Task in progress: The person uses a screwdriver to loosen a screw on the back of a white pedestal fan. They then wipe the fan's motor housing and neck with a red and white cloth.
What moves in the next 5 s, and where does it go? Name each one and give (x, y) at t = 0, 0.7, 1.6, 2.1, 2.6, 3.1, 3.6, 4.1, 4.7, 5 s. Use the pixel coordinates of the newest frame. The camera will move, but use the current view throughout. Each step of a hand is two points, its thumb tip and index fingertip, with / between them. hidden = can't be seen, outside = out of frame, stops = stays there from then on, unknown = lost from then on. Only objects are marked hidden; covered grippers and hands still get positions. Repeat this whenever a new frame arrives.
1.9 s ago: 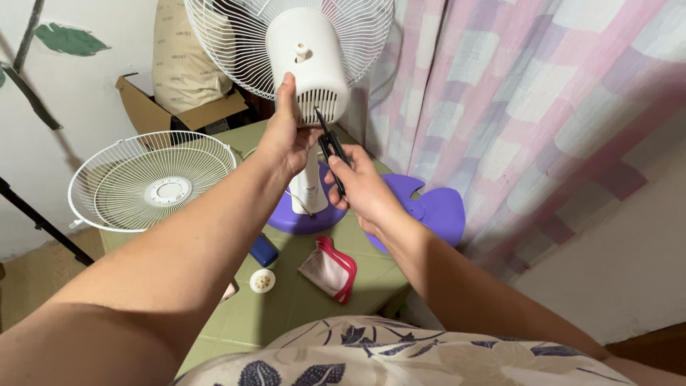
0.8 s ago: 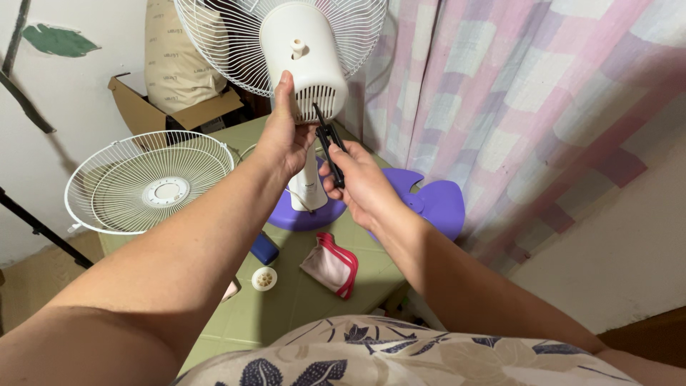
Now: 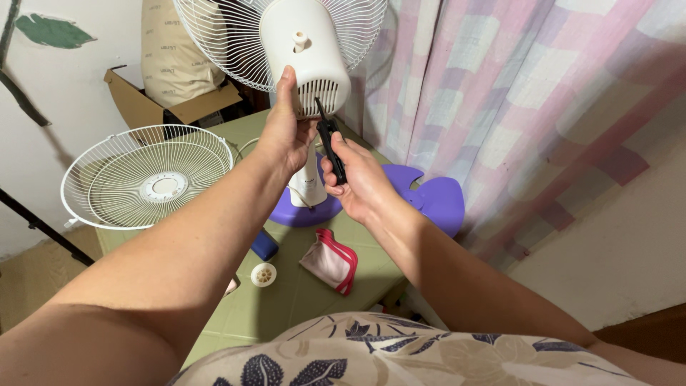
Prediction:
black folding screwdriver multi-tool: (331, 144) (330, 151) (331, 150) (362, 132) (365, 124) (357, 127) (349, 117) (356, 116) (355, 124) (357, 116)
left hand: (285, 69)/(315, 83) (285, 72)/(317, 91) (287, 72)/(316, 89) (333, 112)/(349, 128) (358, 102)/(369, 108) (347, 104)/(364, 116) (335, 98)/(349, 104) (359, 101)/(368, 100) (353, 106)/(369, 106) (352, 102)/(362, 100)
right hand: (337, 134)/(328, 149) (341, 139)/(309, 154) (324, 135)/(327, 153) (369, 134)/(361, 122) (385, 65)/(372, 72) (357, 88)/(355, 75) (346, 118)/(338, 102) (371, 95)/(362, 69) (368, 74)/(366, 75) (383, 63)/(370, 61)

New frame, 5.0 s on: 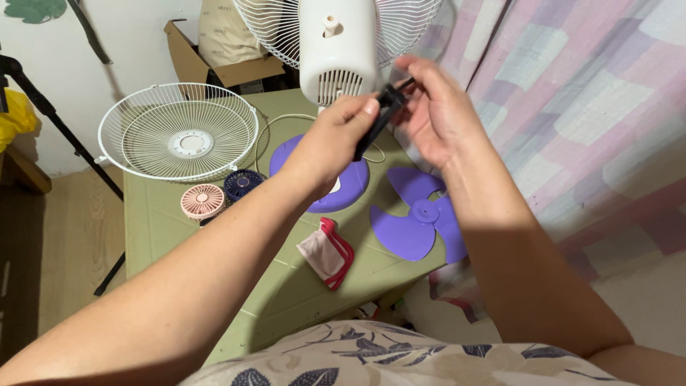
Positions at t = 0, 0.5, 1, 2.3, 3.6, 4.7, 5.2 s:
black folding screwdriver multi-tool: (377, 121) (344, 125) (349, 138) (339, 135) (350, 140) (345, 140) (361, 139)
left hand: (373, 105)/(387, 104) (333, 71)/(359, 103) (326, 88)/(374, 115) (317, 86)/(354, 112) (354, 130)/(362, 131) (351, 128)/(357, 136) (369, 124)/(377, 133)
right hand: (417, 66)/(403, 62) (383, 98)/(360, 77) (349, 134)/(352, 96) (345, 150)/(339, 96) (366, 156)/(353, 129) (363, 144)/(356, 122) (394, 101)/(382, 108)

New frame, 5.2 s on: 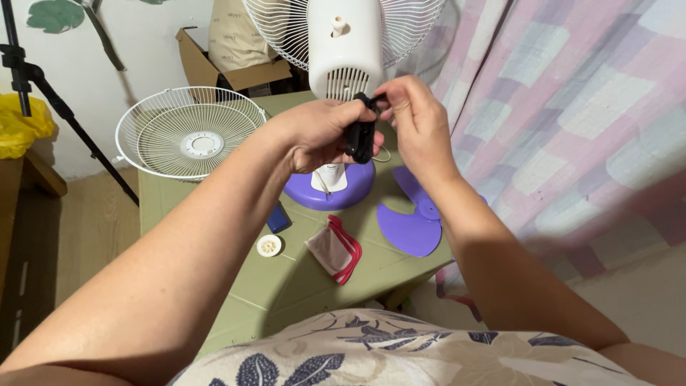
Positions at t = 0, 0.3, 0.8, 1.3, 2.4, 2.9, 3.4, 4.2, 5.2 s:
black folding screwdriver multi-tool: (362, 128) (374, 132) (369, 123) (363, 145) (359, 143) (361, 137) stops
left hand: (370, 113)/(379, 122) (393, 130)/(401, 130) (382, 116)/(381, 125) (351, 113)/(356, 134) (300, 47)/(362, 82) (306, 46)/(358, 82) (305, 47)/(357, 71) (305, 48)/(358, 73) (304, 49)/(362, 69)
right hand: (393, 89)/(383, 97) (418, 63)/(399, 90) (396, 101)/(363, 114) (373, 130)/(358, 139) (352, 136)/(352, 140) (360, 118)/(351, 129) (362, 116)/(349, 115) (368, 116)/(359, 126) (343, 121)/(344, 128)

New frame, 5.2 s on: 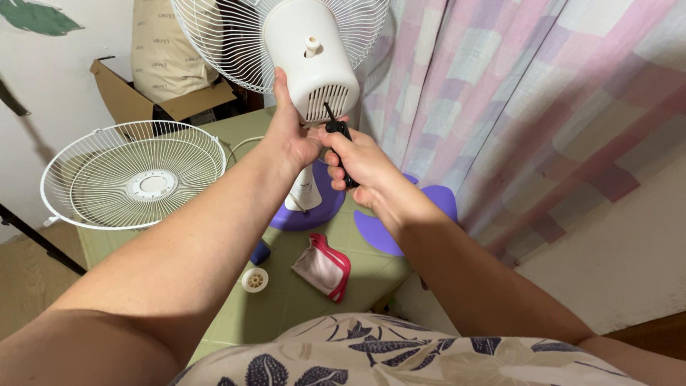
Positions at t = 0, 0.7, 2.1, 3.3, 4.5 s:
left hand: (272, 72)/(327, 85) (274, 70)/(326, 91) (270, 73)/(320, 89) (272, 73)/(326, 89) (273, 80)/(329, 100)
right hand: (323, 134)/(323, 140) (349, 116)/(345, 126) (345, 130)/(338, 155) (337, 134)/(329, 136) (358, 134)/(342, 130)

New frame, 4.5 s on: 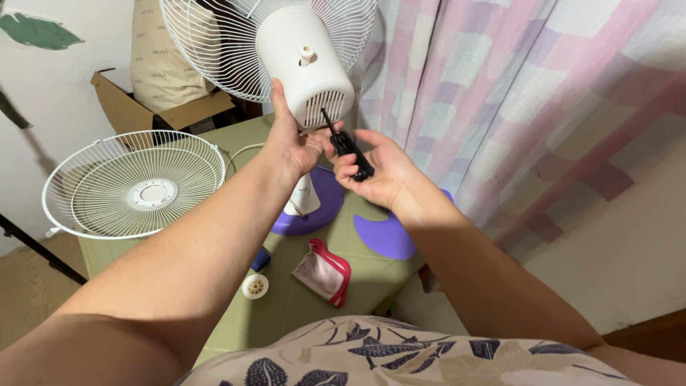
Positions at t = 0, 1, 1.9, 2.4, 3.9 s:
left hand: (270, 82)/(326, 101) (270, 80)/(322, 95) (267, 78)/(326, 93) (269, 78)/(324, 95) (268, 94)/(308, 109)
right hand: (355, 134)/(339, 130) (347, 141)/(341, 153) (338, 116)/(327, 131) (340, 134)/(334, 155) (338, 125)/(333, 131)

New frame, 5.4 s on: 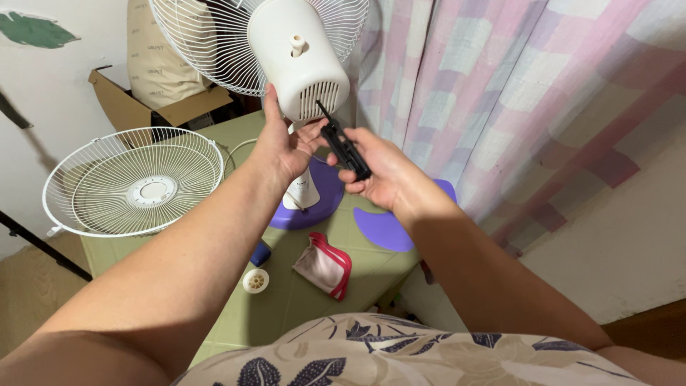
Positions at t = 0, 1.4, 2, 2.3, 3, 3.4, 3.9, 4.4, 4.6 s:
right hand: (344, 131)/(325, 143) (345, 135)/(331, 146) (339, 148)/(337, 150) (349, 134)/(328, 145) (336, 138)/(340, 138) (335, 138)/(320, 145) (344, 126)/(340, 140) (337, 136)/(328, 146) (338, 127)/(339, 137)

